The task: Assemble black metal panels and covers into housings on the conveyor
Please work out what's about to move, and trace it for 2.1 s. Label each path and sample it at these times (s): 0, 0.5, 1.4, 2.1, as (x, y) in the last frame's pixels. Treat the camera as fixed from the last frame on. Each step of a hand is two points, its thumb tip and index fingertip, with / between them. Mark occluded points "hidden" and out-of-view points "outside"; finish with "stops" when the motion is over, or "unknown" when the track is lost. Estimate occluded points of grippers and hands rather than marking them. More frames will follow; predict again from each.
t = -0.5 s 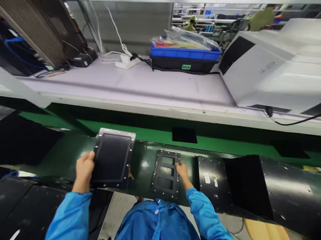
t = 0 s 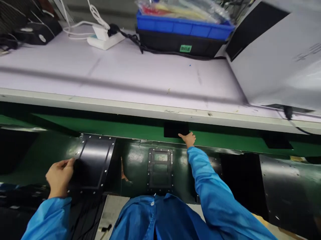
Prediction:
black metal cover panel with one white label: (94, 162) (87, 169) stops
black slotted metal frame panel: (160, 169) (160, 169) (160, 169) (161, 177)
glossy black sheet: (176, 129) (172, 130) (158, 189) (161, 176)
left hand: (70, 161)/(69, 165) (129, 168)/(129, 166) unknown
right hand: (178, 136)/(190, 134) (180, 131)/(183, 135) (164, 209)/(163, 209) (169, 187)/(171, 193)

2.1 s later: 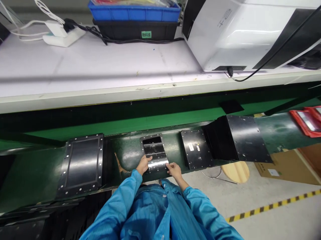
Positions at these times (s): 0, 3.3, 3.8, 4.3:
black metal cover panel with one white label: (83, 165) (83, 165) (78, 160) (137, 159)

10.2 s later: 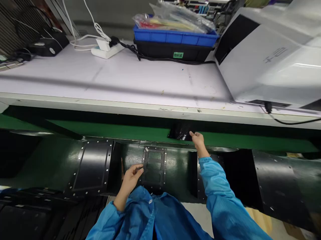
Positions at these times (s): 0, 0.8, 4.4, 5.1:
black slotted metal frame panel: (154, 167) (154, 167) (154, 161) (152, 174)
glossy black sheet: (181, 131) (148, 172) (154, 162) (152, 173)
left hand: (143, 169)/(142, 166) (139, 175)/(145, 173) (149, 152)/(146, 149) (103, 177)/(99, 165)
right hand: (189, 132)/(195, 139) (162, 182)/(158, 188) (160, 151)/(162, 152) (151, 176)/(150, 177)

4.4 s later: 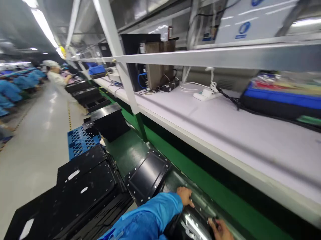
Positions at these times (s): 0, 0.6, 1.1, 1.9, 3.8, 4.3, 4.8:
black slotted metal frame panel: (195, 223) outside outside outside hidden hidden hidden
glossy black sheet: (194, 225) outside hidden hidden hidden hidden hidden
black metal cover panel with several stickers: (148, 175) (145, 179) outside outside hidden hidden (182, 202)
left hand: (193, 205)/(190, 197) (147, 193)/(150, 179) (176, 233)/(172, 230) unknown
right hand: (209, 217)/(211, 220) outside outside outside unknown

